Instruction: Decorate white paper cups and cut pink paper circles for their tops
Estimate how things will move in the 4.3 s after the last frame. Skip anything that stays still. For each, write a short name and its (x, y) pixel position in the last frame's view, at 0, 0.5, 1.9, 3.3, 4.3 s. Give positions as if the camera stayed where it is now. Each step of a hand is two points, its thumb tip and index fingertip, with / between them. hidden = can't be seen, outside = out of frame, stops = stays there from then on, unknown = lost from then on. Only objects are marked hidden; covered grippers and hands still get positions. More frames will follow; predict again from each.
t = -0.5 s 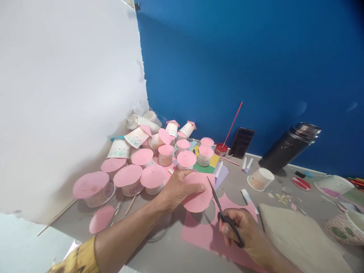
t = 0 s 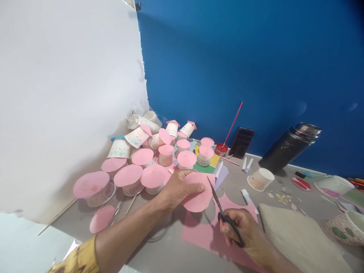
pink paper circle: (198, 192) (197, 194) (193, 201) (192, 208) outside
black-handled scissors: (221, 209) (221, 210) (221, 216) (221, 213) outside
left hand: (209, 187)/(205, 184) (210, 191)/(204, 189) (202, 200)/(201, 198) (203, 206)/(203, 203) outside
right hand: (216, 225)/(228, 238) (214, 228)/(226, 237) (216, 234)/(231, 240) (216, 230)/(233, 239) outside

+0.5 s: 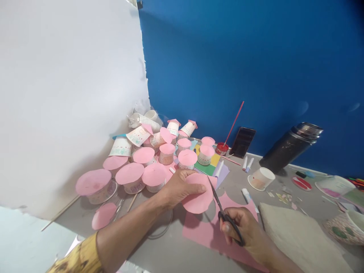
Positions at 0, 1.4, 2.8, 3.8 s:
pink paper circle: (197, 193) (193, 199) (192, 206) outside
black-handled scissors: (221, 209) (221, 214) (222, 211) outside
left hand: (211, 189)/(204, 188) (203, 198)/(201, 196) (204, 204)/(203, 201) outside
right hand: (214, 226)/(227, 235) (216, 232)/(231, 238) (216, 228)/(233, 237) outside

